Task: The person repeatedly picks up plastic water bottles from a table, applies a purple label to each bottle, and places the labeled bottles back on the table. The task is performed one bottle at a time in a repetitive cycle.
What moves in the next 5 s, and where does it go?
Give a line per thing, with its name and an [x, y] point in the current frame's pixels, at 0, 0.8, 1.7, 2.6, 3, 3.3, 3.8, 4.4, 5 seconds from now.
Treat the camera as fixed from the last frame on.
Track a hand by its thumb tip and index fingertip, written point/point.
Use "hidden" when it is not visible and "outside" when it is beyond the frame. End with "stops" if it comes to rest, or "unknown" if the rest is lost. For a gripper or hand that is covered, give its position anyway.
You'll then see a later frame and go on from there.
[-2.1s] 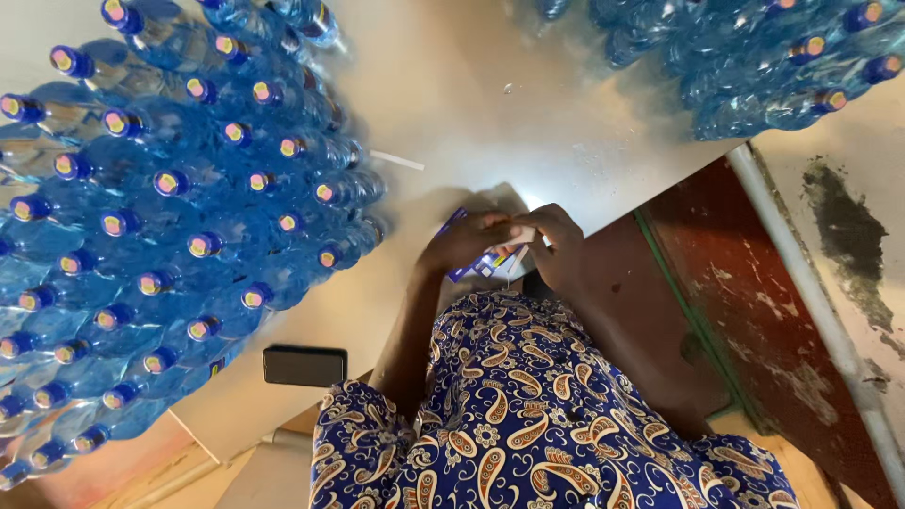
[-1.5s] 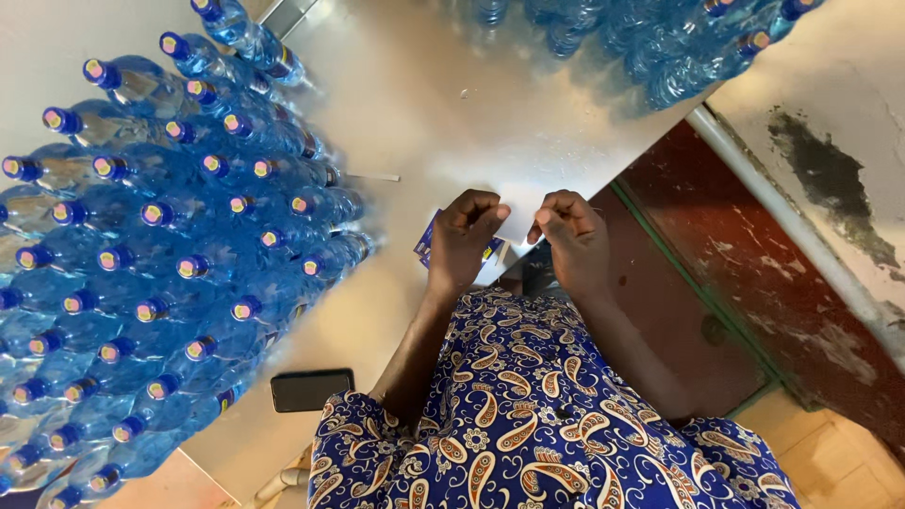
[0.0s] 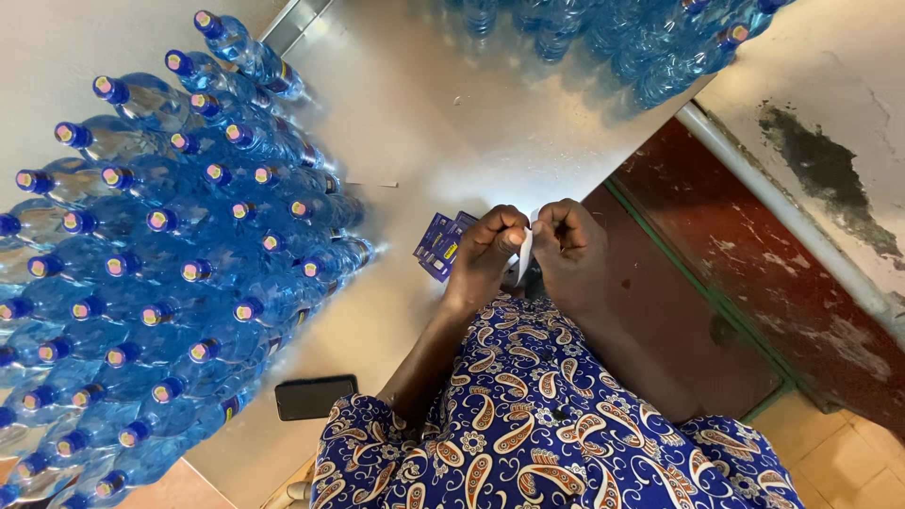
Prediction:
purple label: [526, 249] [533, 225] [549, 236] [635, 220] [602, 216] [573, 251] [592, 252] [558, 219] [499, 168]
clear water bottle with blue cap: hidden hidden hidden hidden hidden hidden [585, 13] [535, 80] [512, 93]
left hand: [520, 234]/[525, 248] [468, 219]/[473, 227] [539, 237]/[531, 231] [549, 237]/[541, 242] [592, 238]/[593, 232] [582, 254]/[577, 245] [583, 52]/[539, 14] [529, 131]/[511, 91] [482, 177]/[469, 165]
right hand: [543, 225]/[539, 236] [550, 230]/[554, 227] [573, 232]/[574, 229] [681, 226]/[670, 227] [633, 250]/[637, 244] [605, 265]/[636, 210] [620, 247]/[621, 246] [571, 207]/[575, 214] [518, 174]/[523, 173]

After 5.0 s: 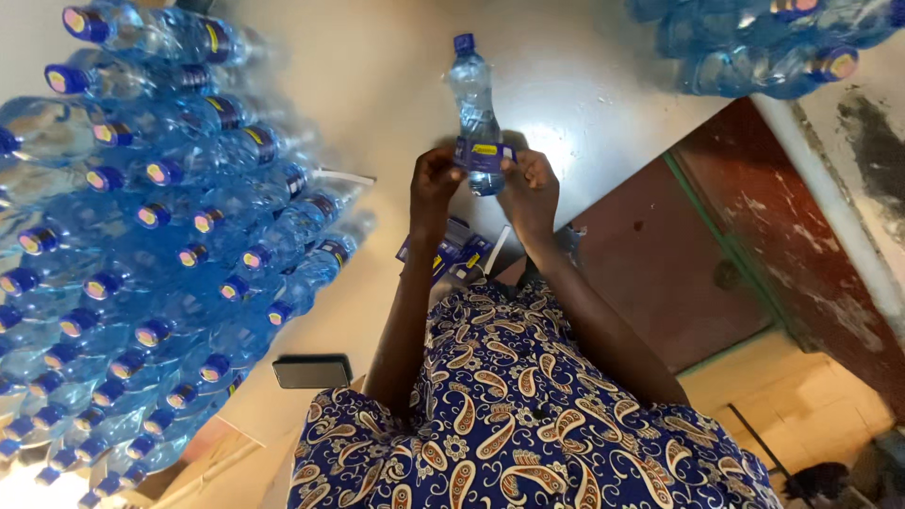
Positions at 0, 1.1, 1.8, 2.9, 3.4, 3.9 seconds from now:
purple label: [485, 154] [510, 185] [500, 183] [499, 200] [508, 224] [481, 221]
clear water bottle with blue cap: [477, 116] [477, 116] [500, 133] [455, 158] [450, 186] [429, 181]
left hand: [466, 168]/[452, 149] [488, 188]/[483, 192] [479, 183]/[481, 183] [452, 148]/[450, 141] [454, 160]/[447, 127] [472, 158]/[422, 136]
right hand: [506, 162]/[511, 159] [546, 177]/[539, 187] [526, 174]/[529, 172] [511, 167]/[487, 178] [521, 193]/[488, 190] [464, 261]/[476, 209]

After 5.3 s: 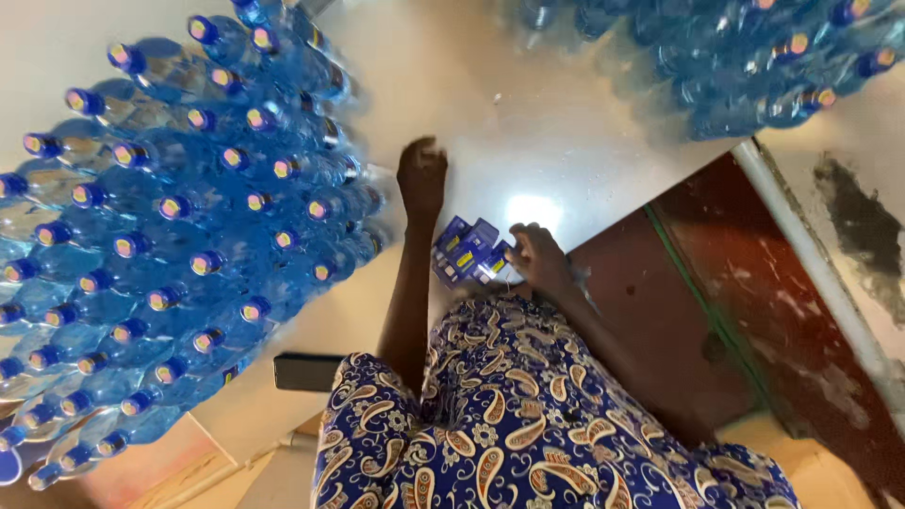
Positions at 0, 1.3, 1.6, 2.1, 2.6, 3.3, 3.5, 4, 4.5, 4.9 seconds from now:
purple label: [496, 260] [562, 251] [565, 267] [582, 244] [581, 256] [579, 272] [581, 274] [586, 284] [587, 287] [584, 311]
left hand: [449, 142]/[436, 127] [553, 240]/[556, 239] [566, 249]/[571, 250] [511, 212]/[515, 216] [572, 256]/[567, 248] [580, 255]/[581, 260] [590, 269]/[589, 262] [602, 280]/[596, 271] [599, 288]/[596, 271] [596, 306]/[594, 298]
right hand: [497, 253]/[500, 227] [594, 249]/[592, 235] [593, 255]/[588, 247] [603, 256]/[610, 239] [603, 273]/[605, 247] [596, 267]/[593, 264] [607, 267]/[604, 262] [614, 279]/[610, 270] [614, 285]/[608, 276] [594, 303]/[595, 299]

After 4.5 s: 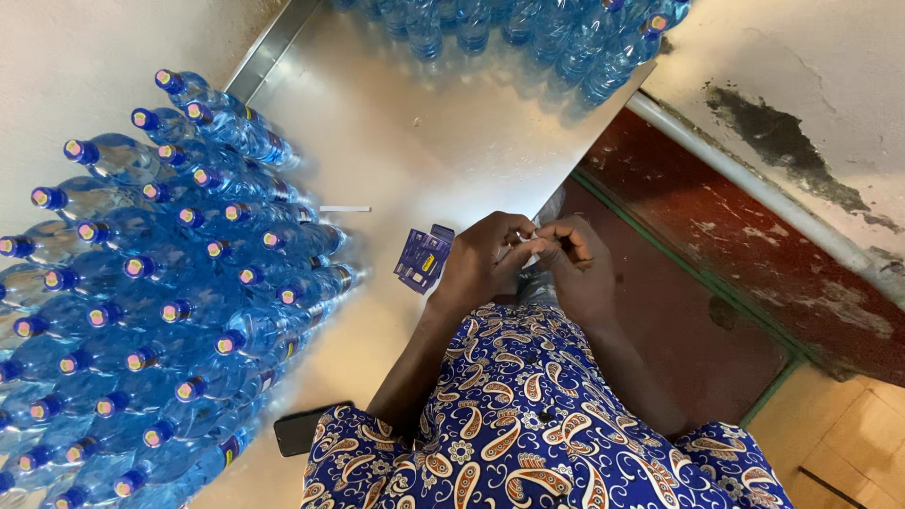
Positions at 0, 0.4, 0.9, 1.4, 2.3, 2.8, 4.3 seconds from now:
purple label: [527, 252] [530, 273] [600, 230] [580, 217] [602, 248] [532, 231] [484, 211]
clear water bottle with blue cap: hidden hidden hidden hidden [466, 17] [474, 119] [479, 157]
left hand: [536, 248]/[530, 234] [537, 264]/[534, 258] [505, 220]/[505, 227] [567, 246]/[568, 230] [478, 21]/[417, 3] [488, 121]/[467, 124] [464, 209]/[460, 214]
right hand: [550, 242]/[544, 238] [538, 264]/[538, 261] [646, 233]/[632, 239] [578, 261]/[590, 241] [631, 254]/[632, 255] [547, 221]/[550, 224] [511, 205]/[513, 207]

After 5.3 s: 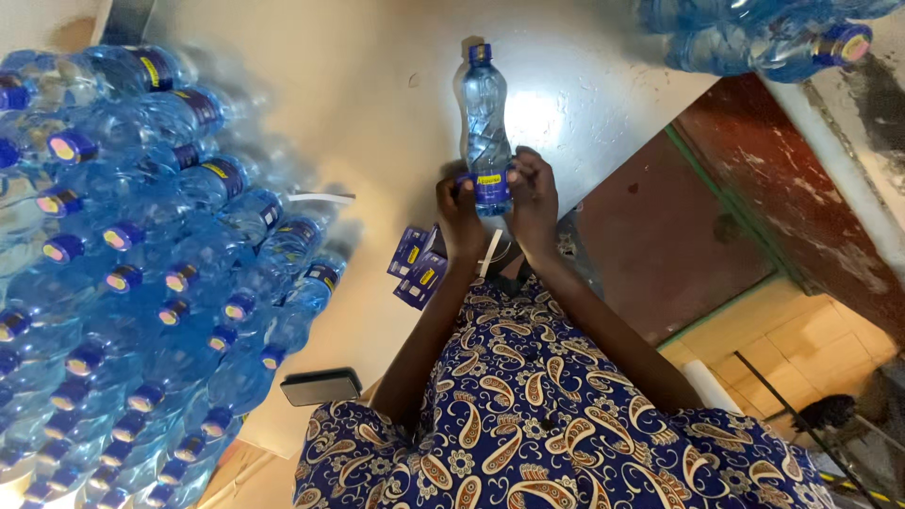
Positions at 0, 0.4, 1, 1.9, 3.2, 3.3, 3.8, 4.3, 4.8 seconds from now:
purple label: [491, 187] [494, 184] [480, 191] [510, 203] hidden hidden hidden hidden hidden
purple label: hidden hidden hidden hidden [429, 261] [429, 261] [432, 258] [433, 255] [465, 243]
clear water bottle with blue cap: [485, 127] [488, 135] [471, 153] [478, 143] [241, 152] [231, 149] stops
left hand: [472, 184]/[468, 186] [468, 182]/[473, 182] [460, 194]/[469, 205] [486, 211]/[473, 137] [240, 126]/[196, 161] [225, 121]/[180, 166] [290, 136]/[218, 159] [395, 206]/[384, 194] [466, 231]/[475, 227]
right hand: [514, 173]/[522, 156] [521, 156]/[503, 167] [496, 171]/[484, 183] [523, 174]/[482, 189] [532, 210]/[515, 206] [529, 218]/[517, 213] [442, 248]/[442, 231] [440, 241]/[441, 232] [481, 222]/[470, 220]

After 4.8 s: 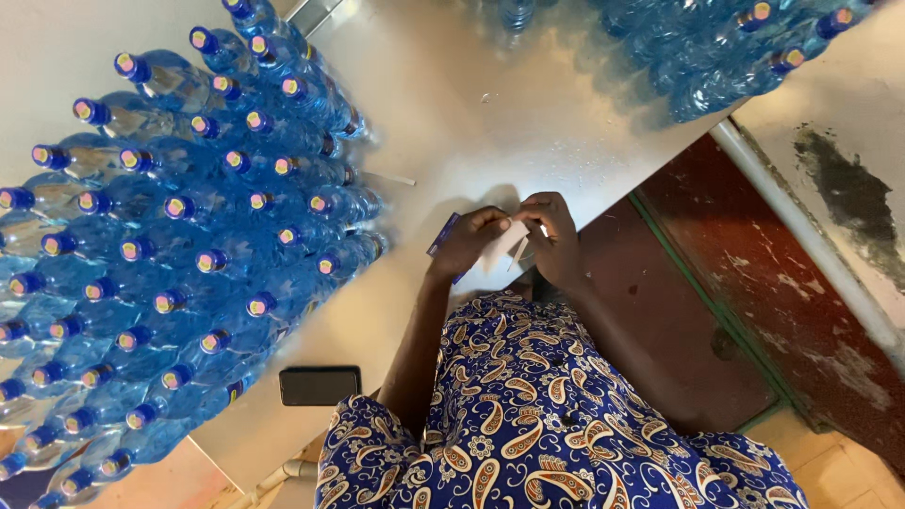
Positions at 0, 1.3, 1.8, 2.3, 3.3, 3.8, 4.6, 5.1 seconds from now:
purple label: [505, 243] [528, 244] [533, 249] [536, 250] [557, 240] [535, 261] [542, 257] [702, 213]
left hand: [510, 229]/[518, 229] [533, 236]/[539, 238] [541, 253]/[537, 252] [535, 246]/[536, 251] [457, 216]/[450, 212] [540, 248]/[540, 239] [544, 239]/[544, 239] [545, 235]/[544, 235]
right hand: [527, 222]/[517, 218] [553, 217]/[542, 222] [550, 219]/[544, 223] [546, 226]/[547, 229] [586, 243]/[587, 247] [562, 248]/[556, 241] [565, 246]/[561, 243] [751, 243]/[732, 235]

